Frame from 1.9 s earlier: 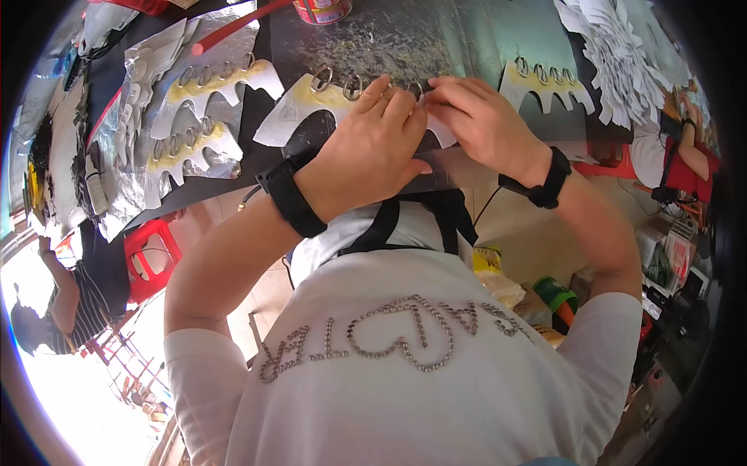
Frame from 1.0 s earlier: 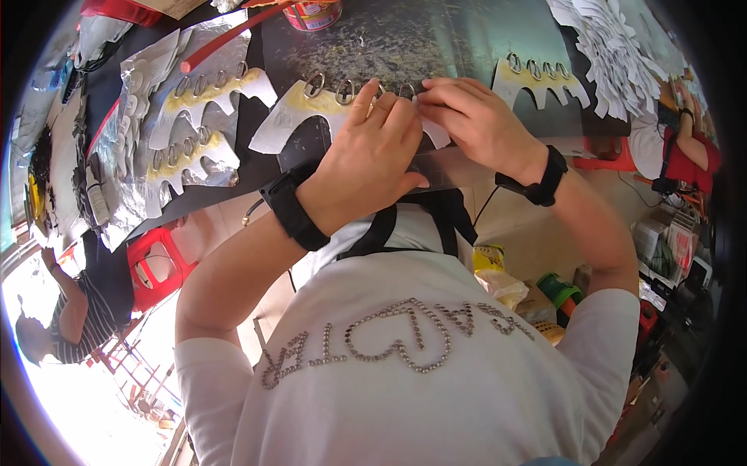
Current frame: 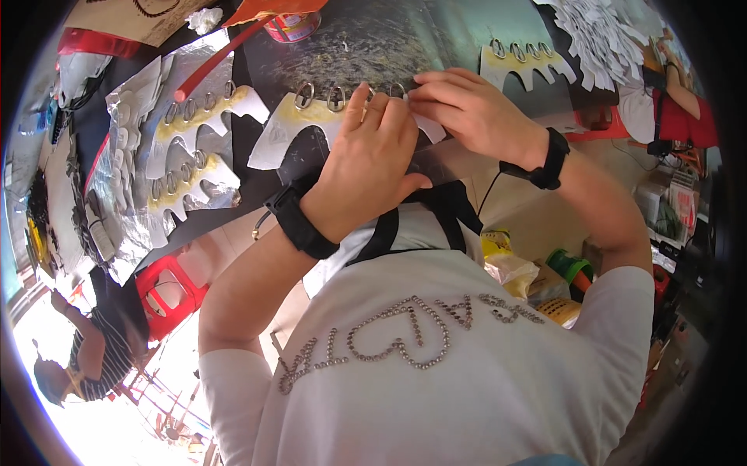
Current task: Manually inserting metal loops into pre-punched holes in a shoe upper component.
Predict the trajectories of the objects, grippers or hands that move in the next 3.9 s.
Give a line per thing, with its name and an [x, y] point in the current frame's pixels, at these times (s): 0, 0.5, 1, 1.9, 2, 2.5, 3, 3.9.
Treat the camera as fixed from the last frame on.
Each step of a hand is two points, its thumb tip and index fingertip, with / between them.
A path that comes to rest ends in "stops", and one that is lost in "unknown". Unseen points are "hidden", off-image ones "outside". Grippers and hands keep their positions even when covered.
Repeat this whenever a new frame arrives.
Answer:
left hand: [417, 180]/[410, 119] [418, 182]/[411, 118] [420, 182]/[410, 121] [417, 181]/[406, 126] [416, 180]/[406, 126] [402, 177]/[407, 121] [396, 175]/[397, 131] [387, 171]/[396, 133]
right hand: [446, 120]/[418, 107] [449, 119]/[421, 106] [444, 115]/[421, 107] [441, 116]/[416, 106] [437, 117]/[416, 107] [426, 120]/[415, 113] stops

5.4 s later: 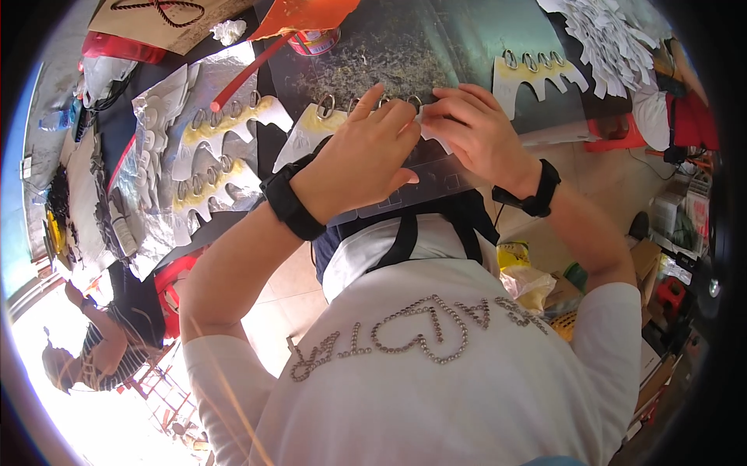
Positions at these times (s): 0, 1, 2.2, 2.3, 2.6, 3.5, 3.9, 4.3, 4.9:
left hand: [408, 179]/[418, 133] [414, 190]/[419, 135] [417, 190]/[418, 138] stops

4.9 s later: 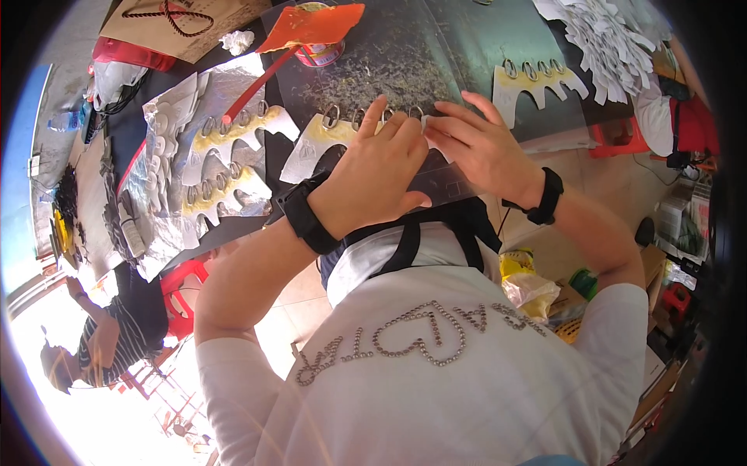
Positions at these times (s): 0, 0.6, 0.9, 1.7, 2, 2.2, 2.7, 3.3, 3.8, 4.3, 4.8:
white scalloped shoe upper piece with metal loops: [351, 135] [352, 134] [352, 134] [348, 132] [345, 132] [348, 132] [356, 131] [361, 134] [377, 128] [370, 148] [375, 145]
left hand: [422, 201]/[421, 144] [421, 202]/[419, 143] [422, 204]/[419, 144] [424, 210]/[413, 158] [412, 207]/[405, 159] [412, 208]/[418, 153] [424, 194]/[422, 140] [420, 189]/[415, 166] [416, 192]/[420, 173] [424, 137]/[432, 135] [420, 142]/[428, 143]
right hand: [447, 149]/[432, 134] [448, 146]/[434, 133] [446, 145]/[428, 133] [444, 143]/[427, 134] [444, 138]/[425, 130] [439, 136]/[421, 124] [434, 134]/[418, 128] [441, 132]/[421, 119] [447, 110]/[436, 86] [444, 135]/[429, 102] [440, 132]/[426, 106]

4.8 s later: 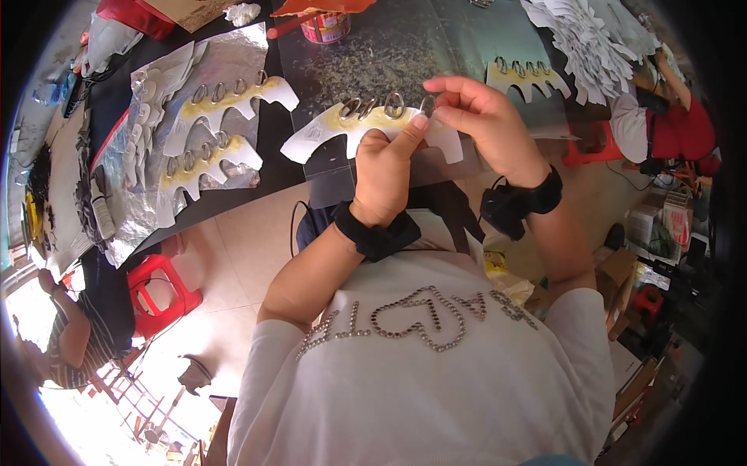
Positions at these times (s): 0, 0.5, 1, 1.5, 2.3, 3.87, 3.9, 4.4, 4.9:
white scalloped shoe upper piece with metal loops: [373, 121] [377, 124] [380, 123] [389, 120] [374, 127] [364, 130] [366, 131] [372, 110] [375, 119]
left hand: [418, 120]/[424, 123] [411, 114]/[420, 129] [425, 126]/[424, 137] [428, 136]/[420, 124] [399, 138]/[392, 106] [393, 127]/[379, 106] [392, 127]/[378, 106] [403, 115]/[388, 101] [403, 117]/[390, 103]
right hand: [439, 111]/[426, 87] [442, 111]/[424, 93] [442, 124]/[426, 100] [444, 120]/[426, 104] [420, 108]/[413, 105] [408, 118]/[396, 94] [408, 119]/[396, 94] [420, 112]/[406, 86] [422, 120]/[412, 90]

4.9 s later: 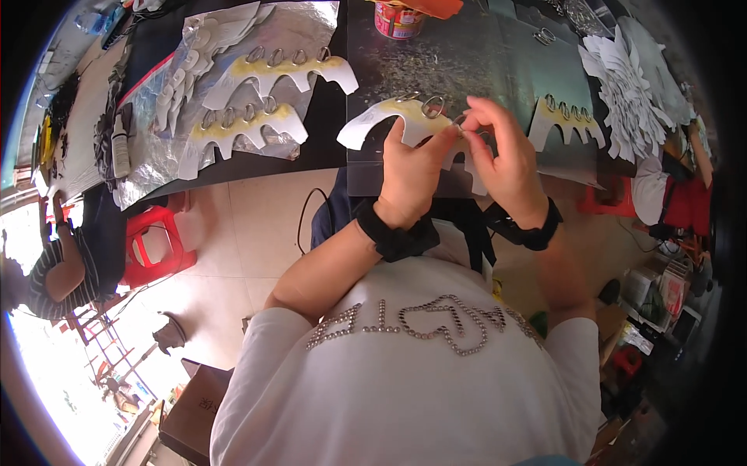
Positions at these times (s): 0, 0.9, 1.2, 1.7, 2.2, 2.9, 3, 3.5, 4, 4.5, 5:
white scalloped shoe upper piece with metal loops: [425, 122] [456, 147] [454, 150] [465, 145] [464, 149] [461, 146] [463, 146] [461, 148] [462, 144] [460, 154] [458, 157]
left hand: [452, 127]/[442, 112] [475, 128]/[469, 119] [469, 126]/[461, 132] [458, 130]/[467, 128] [472, 125]/[462, 118] [464, 125]/[451, 115] [466, 123]/[453, 114] [463, 128]/[447, 120] [457, 130]/[444, 121] [457, 137]/[444, 131] [454, 137]/[439, 134]
right hand: [468, 134]/[469, 104] [481, 124]/[474, 107] [477, 128]/[479, 117] [488, 138]/[496, 138] [482, 137]/[490, 140] [478, 129]/[480, 102] [474, 135]/[484, 105] [474, 127]/[480, 122] stops

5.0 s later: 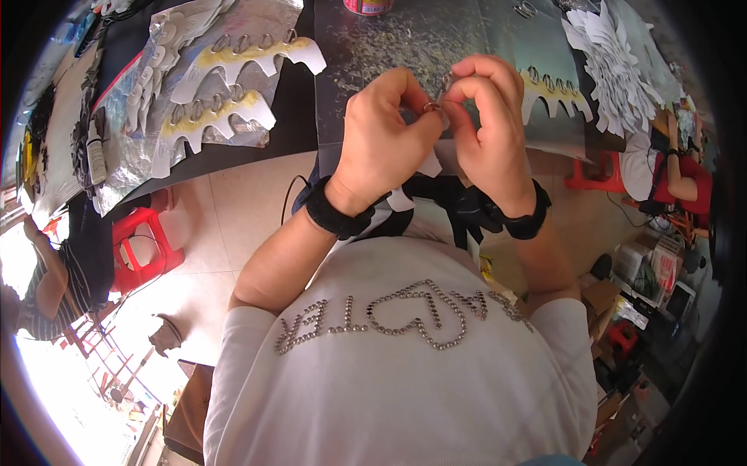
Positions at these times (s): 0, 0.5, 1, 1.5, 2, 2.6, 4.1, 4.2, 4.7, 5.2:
white scalloped shoe upper piece with metal loops: [439, 134] [434, 146] [422, 154] [410, 142] [449, 100] [428, 96] [419, 81] stops
left hand: [434, 114]/[418, 110] [432, 123]/[424, 115] [427, 120]/[419, 111] [423, 105]/[414, 93] [440, 92]/[432, 76] [429, 107]/[424, 101] [433, 103]/[415, 85] [432, 102]/[415, 84] [422, 96]/[417, 93] [427, 99]/[423, 97]
right hand: [453, 103]/[456, 98] [451, 111]/[455, 107] [445, 112]/[444, 82] [441, 101]/[445, 89] [459, 92]/[462, 88] [456, 99]/[449, 98] [441, 102]/[446, 100] [437, 105]/[443, 103] [445, 100]/[449, 98] [441, 104]/[446, 103]

